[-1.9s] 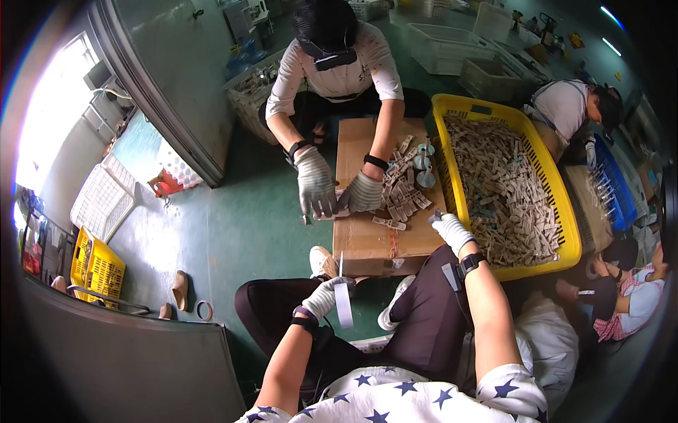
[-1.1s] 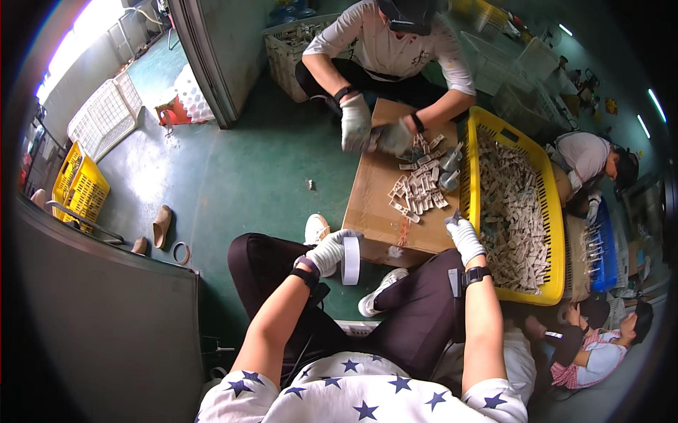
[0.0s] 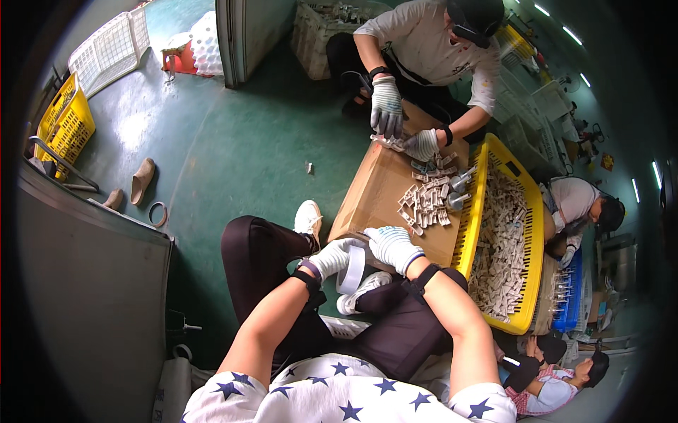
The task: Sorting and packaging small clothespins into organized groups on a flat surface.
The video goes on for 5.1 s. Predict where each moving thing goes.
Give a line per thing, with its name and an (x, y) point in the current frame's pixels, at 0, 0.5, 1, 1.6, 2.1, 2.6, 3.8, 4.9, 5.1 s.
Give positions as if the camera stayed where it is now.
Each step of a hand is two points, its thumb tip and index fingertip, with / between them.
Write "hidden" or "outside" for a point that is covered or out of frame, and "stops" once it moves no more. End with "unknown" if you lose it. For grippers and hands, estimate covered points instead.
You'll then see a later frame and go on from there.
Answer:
white tape roll: (352, 270) (350, 270) (342, 275) (351, 269) (397, 220) (417, 208) (407, 202) (421, 198) (421, 197)
small knife: (361, 235) (359, 235) (363, 238) (438, 233) stops
left hand: (360, 258)/(364, 248) (359, 260)/(362, 250) (345, 263)/(350, 259) (361, 252)/(365, 242) (401, 178)/(403, 173) (407, 129)/(390, 107) (402, 127)/(376, 108) stops
right hand: (372, 239)/(370, 235) (371, 241)/(369, 238) (374, 247)/(373, 244) (408, 239)/(416, 227) (412, 220)/(396, 208) (414, 233)/(402, 215) (403, 223)/(388, 208) (419, 219)/(404, 205) (418, 217)/(403, 203)

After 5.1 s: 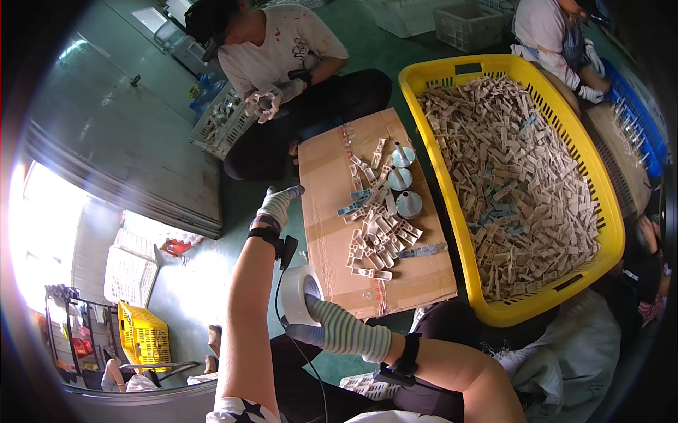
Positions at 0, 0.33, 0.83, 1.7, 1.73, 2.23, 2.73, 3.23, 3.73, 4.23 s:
white tape roll: (301, 295) (301, 294) (302, 294) (304, 294) (304, 295) (332, 362) (341, 347) (342, 351) (344, 348) (352, 342)
right hand: (292, 332)/(289, 315) (292, 331)/(287, 313) (292, 330)/(287, 314) (293, 328)/(290, 310) (293, 327)/(290, 310) (325, 367)/(324, 367) (340, 347)/(336, 345) (339, 342)/(334, 343) (340, 341)/(338, 339) (384, 273)/(396, 216)

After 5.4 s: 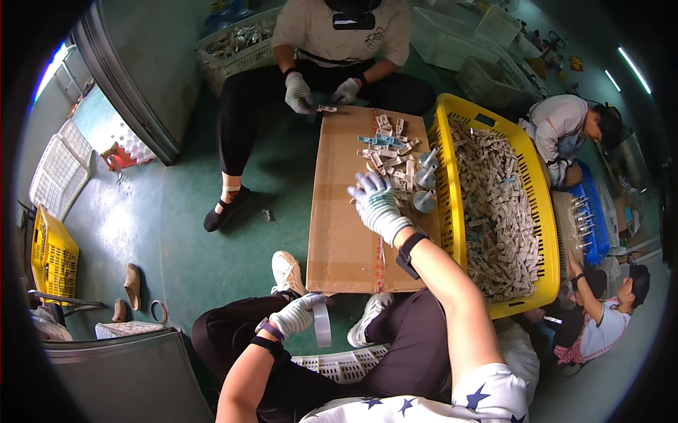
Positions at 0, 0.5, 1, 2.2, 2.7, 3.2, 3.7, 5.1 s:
white tape roll: (322, 324) (318, 321) (307, 319) (256, 328) (281, 317) (302, 306) (312, 313) (319, 328)
metal cup with stem: hidden hidden hidden hidden hidden hidden (454, 400) (429, 123)
left hand: (319, 299)/(324, 295) (317, 297)/(322, 291) (314, 296)/(312, 285) (301, 282)/(302, 286) unknown
right hand: (358, 205)/(352, 193) (347, 321)/(343, 303) (311, 338)/(309, 324) outside outside (407, 422)/(408, 421) (443, 404)/(443, 403) (429, 138)/(435, 135)

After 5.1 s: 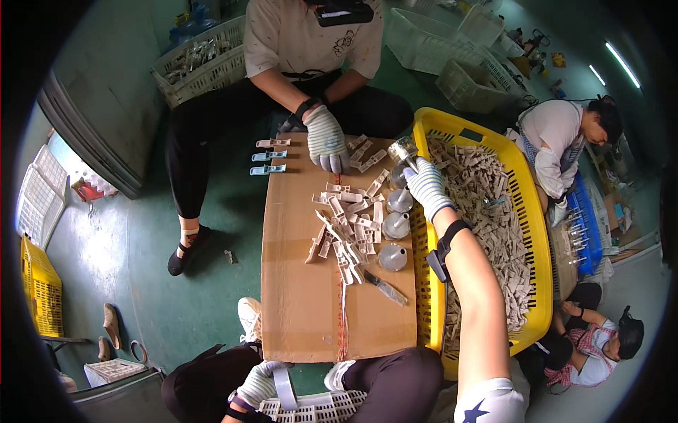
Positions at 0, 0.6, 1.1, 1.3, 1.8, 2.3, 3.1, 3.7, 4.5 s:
white tape roll: (284, 389) (284, 390) (283, 389) (283, 389) (287, 385) (280, 381) (308, 376) (279, 390) (286, 385)
handful of clothespins: hidden hidden hidden hidden hidden hidden (465, 291) (453, 283) (381, 178)
left hand: (280, 369)/(285, 361) (280, 372)/(284, 364) (278, 370)/(281, 363) (279, 369)/(281, 363) (281, 360)/(285, 357) (280, 364)/(281, 356) (309, 356)/(312, 352) (280, 368)/(280, 363) (283, 363)/(285, 358)
right hand: (403, 169)/(412, 163) (416, 156)/(420, 154) (407, 153)/(417, 143) (411, 157)/(420, 147) (419, 317)/(417, 305) (466, 333)/(478, 309) (458, 284)/(457, 278) (450, 298)/(450, 282) (368, 190)/(375, 165)

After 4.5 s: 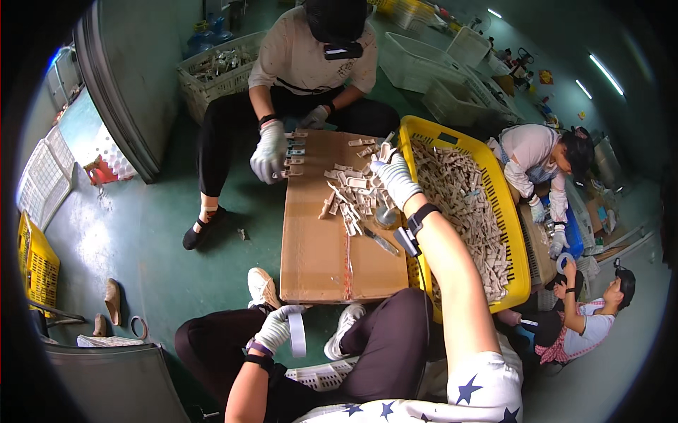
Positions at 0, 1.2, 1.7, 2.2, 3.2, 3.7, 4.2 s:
handful of clothespins: hidden hidden (428, 282) (440, 275) (368, 162) (372, 168) (372, 168)
left hand: (296, 312)/(298, 307) (291, 308)/(291, 305) (283, 307)/(288, 306) (303, 307)/(302, 304) (301, 319)/(302, 309) (295, 313)/(296, 306) (291, 313)/(293, 307)
right hand: (372, 164)/(377, 149) (442, 299)/(442, 290) (430, 296)/(429, 275) (443, 263)/(437, 266) (362, 173)/(364, 163) (374, 162)/(377, 156) (350, 303)/(342, 294)

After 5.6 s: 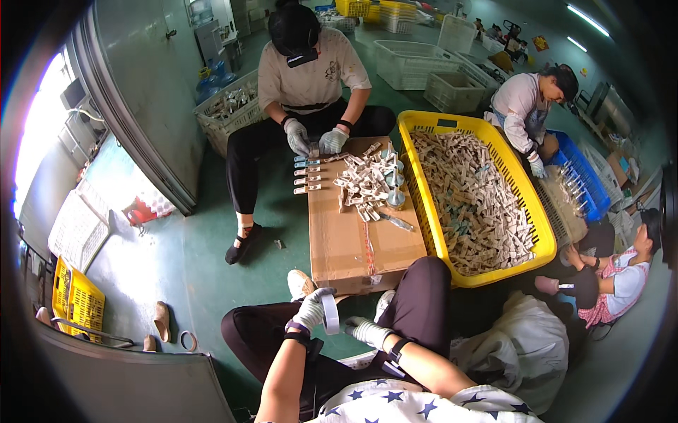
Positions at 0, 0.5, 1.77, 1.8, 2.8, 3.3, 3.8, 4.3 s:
small knife: (397, 222) (397, 222) (397, 222) (397, 222) (394, 217) (398, 221) (388, 235) (330, 273)
right hand: (344, 329)/(344, 324) (341, 333)/(337, 325) (345, 331)/(344, 324) (345, 330)/(345, 323) (402, 224)/(401, 220) (404, 233)/(409, 229) (390, 239)/(390, 238) (339, 273)/(342, 269)

